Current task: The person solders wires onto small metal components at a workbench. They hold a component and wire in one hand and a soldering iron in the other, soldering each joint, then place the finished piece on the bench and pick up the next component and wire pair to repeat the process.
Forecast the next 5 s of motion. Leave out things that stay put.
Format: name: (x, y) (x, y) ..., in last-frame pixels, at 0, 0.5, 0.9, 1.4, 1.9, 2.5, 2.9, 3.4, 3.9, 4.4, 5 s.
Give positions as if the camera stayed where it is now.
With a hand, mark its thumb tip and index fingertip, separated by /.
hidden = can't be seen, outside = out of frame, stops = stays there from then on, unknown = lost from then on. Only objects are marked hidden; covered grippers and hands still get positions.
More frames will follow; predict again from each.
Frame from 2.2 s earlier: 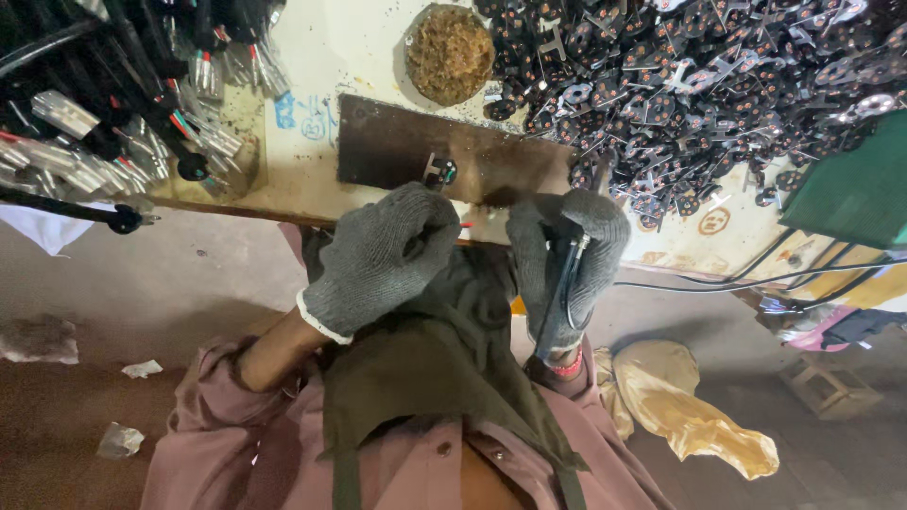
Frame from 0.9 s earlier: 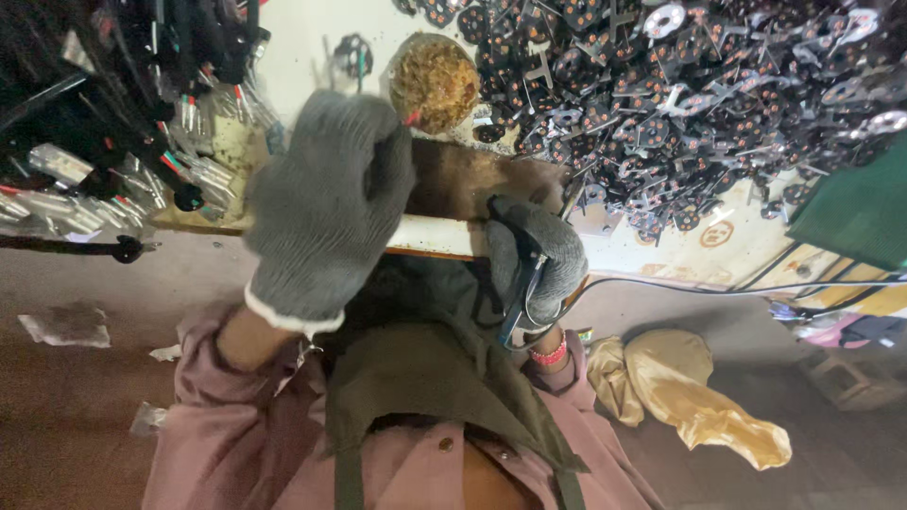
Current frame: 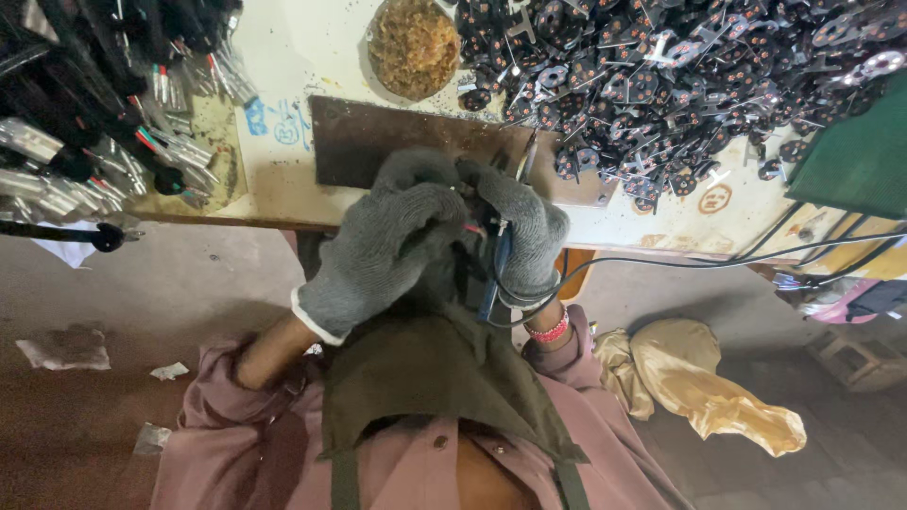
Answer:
blue-handled soldering iron: (505, 234) (507, 234) (542, 262) (516, 267) (516, 260) (511, 261) (509, 267) (518, 262) (544, 240) (553, 245) (540, 229)
black cable with attached metal component: (462, 210) (456, 183) (454, 180) (456, 181) (458, 180) (456, 183) (459, 182) (458, 186) (405, 161) stops
small black disc component with metal tab: hidden hidden hidden hidden hidden hidden hidden hidden hidden (495, 154) (481, 136)
left hand: (448, 222)/(451, 205) (442, 196)/(435, 178) (444, 189)/(431, 184) (450, 194)/(437, 183) (449, 190)/(443, 180) (448, 200)/(442, 185) (448, 195)/(441, 186) (447, 198)/(443, 187) (393, 173)/(384, 172) stops
right hand: (482, 204)/(484, 183) (479, 200)/(484, 172) (499, 228)/(505, 209) (487, 251)/(495, 230) (490, 252)/(501, 228) (476, 249)/(485, 231) (477, 249)/(492, 232) (496, 259)/(512, 230) (505, 175)/(510, 165) (493, 190)/(541, 162) (503, 188)/(508, 168)

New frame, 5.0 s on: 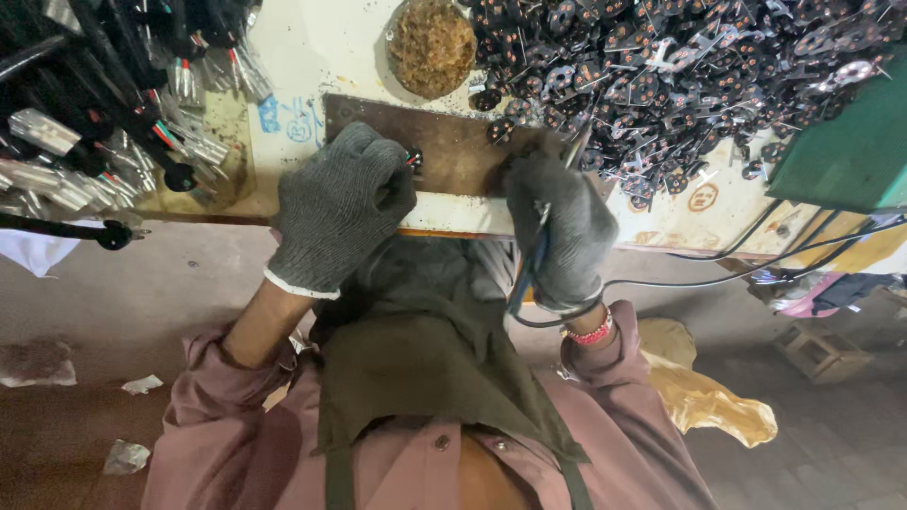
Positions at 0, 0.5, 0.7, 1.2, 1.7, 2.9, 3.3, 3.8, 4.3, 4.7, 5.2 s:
blue-handled soldering iron: (543, 227) (601, 284) (543, 255) (554, 251) hidden (525, 242) (531, 240) (535, 245) (534, 254) (534, 248) (537, 244)
black cable with attached metal component: (412, 162) (417, 169) (468, 185) (417, 208) hidden hidden hidden hidden hidden hidden hidden
left hand: (399, 173)/(395, 167) (411, 181)/(404, 177) (455, 198)/(445, 186) (399, 222)/(394, 189) (608, 183)/(636, 134) (428, 218)/(425, 208) (441, 226)/(436, 202) (439, 225)/(434, 210) (429, 229)/(433, 208) (434, 247)/(442, 209) (439, 232)/(439, 213)
right hand: (506, 187)/(512, 167) (533, 234)/(547, 208) (515, 232)/(518, 223) (523, 209)/(530, 197) (552, 189)/(564, 179) (497, 205)/(512, 187) (467, 218)/(511, 185) (469, 216)/(510, 196) (466, 228)/(517, 198) (466, 225)/(514, 195) (513, 227)/(518, 193)

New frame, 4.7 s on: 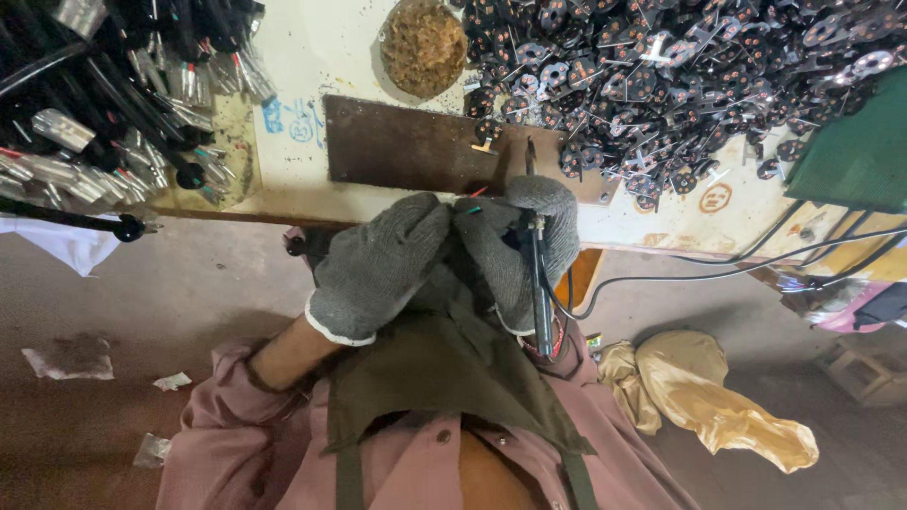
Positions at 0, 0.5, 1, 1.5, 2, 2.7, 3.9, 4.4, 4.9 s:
blue-handled soldering iron: (536, 249) (540, 246) (547, 245) (544, 235) (542, 240) (504, 257) (508, 244) (599, 290) (485, 247)
black cable with red and green wires: (456, 207) (451, 219) (454, 205) (396, 128) (443, 176) (450, 173) (453, 168) (452, 171) (458, 181)
small black disc component with metal tab: (486, 133) (486, 133) (486, 133) (481, 172) (455, 163) (456, 159) (458, 156) (458, 159) (464, 163)
left hand: (436, 248)/(443, 209) (439, 232)/(440, 213) (443, 211)/(438, 203) (399, 139)/(386, 128) (435, 185)/(427, 175) (446, 183)/(440, 176) (447, 184)/(443, 178) (451, 180)/(440, 179) (457, 174)/(443, 171)
right hand: (468, 226)/(516, 196) (515, 228)/(521, 194) (489, 196)/(519, 185) (509, 196)/(527, 188) (492, 202)/(508, 192) (472, 237)/(488, 223) (472, 231)/(487, 212) (574, 272)/(548, 248) (466, 230)/(471, 212)

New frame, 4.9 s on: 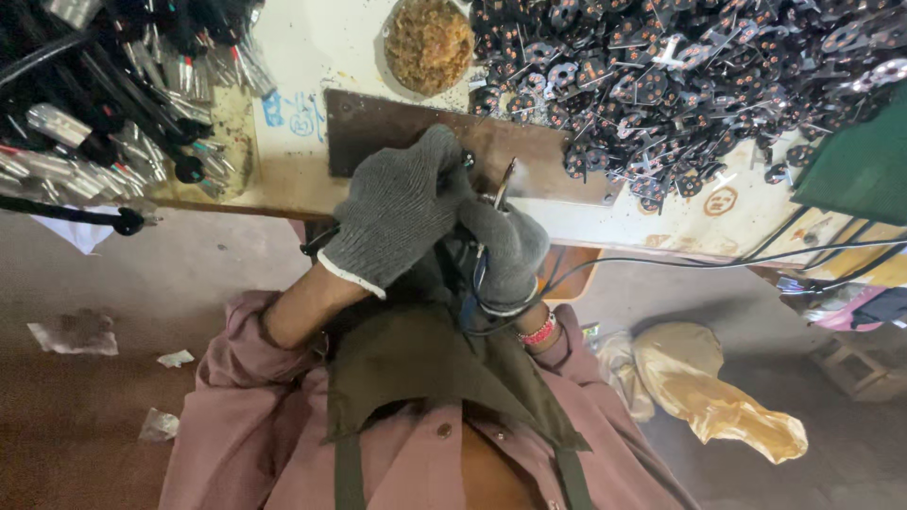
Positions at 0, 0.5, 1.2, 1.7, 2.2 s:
blue-handled soldering iron: (486, 244) (538, 248) (519, 235) (521, 232) (536, 261)
small black disc component with metal tab: (468, 160) (466, 170) (474, 173) stops
left hand: (460, 171)/(446, 168) (449, 215)/(462, 178) (456, 193)/(453, 173) (456, 195)/(453, 173) (458, 193)/(455, 181)
right hand: (468, 225)/(473, 208) (484, 227)/(525, 195) (471, 199)/(509, 180) (476, 201)/(513, 179) (508, 236)/(521, 219)

